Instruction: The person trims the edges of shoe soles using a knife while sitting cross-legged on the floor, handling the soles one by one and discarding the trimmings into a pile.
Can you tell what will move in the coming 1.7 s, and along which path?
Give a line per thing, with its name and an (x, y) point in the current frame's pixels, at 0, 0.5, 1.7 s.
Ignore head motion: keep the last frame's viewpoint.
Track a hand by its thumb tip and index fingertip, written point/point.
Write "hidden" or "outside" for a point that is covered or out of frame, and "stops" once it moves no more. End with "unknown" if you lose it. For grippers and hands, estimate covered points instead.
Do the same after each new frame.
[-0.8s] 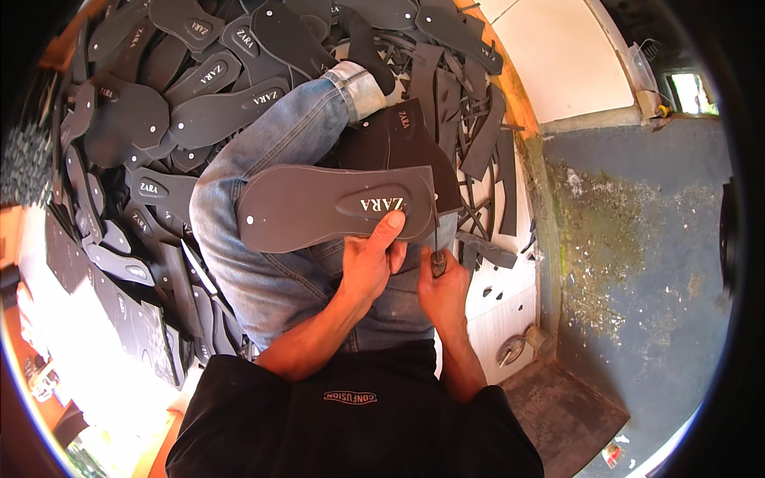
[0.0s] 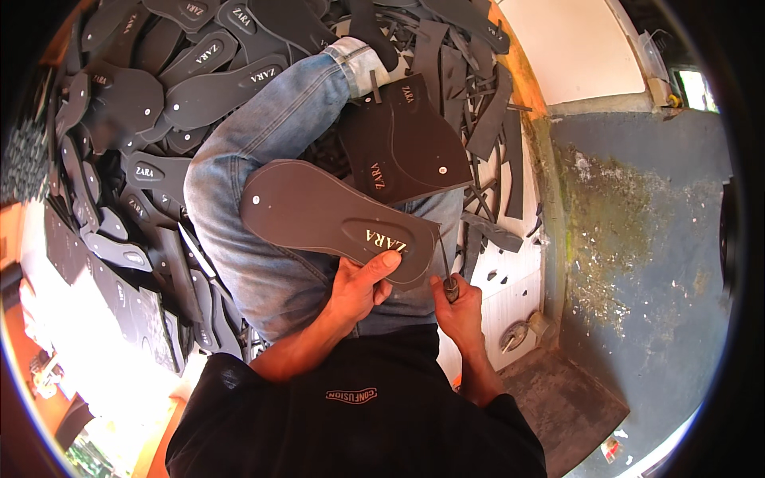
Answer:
trimming knife: (448, 272) (422, 241) (452, 223)
left hand: (392, 254)/(396, 252) (390, 273)/(392, 268) (382, 158)/(384, 164)
right hand: (435, 279)/(446, 297) (423, 260)/(430, 265) (434, 237)/(437, 253)

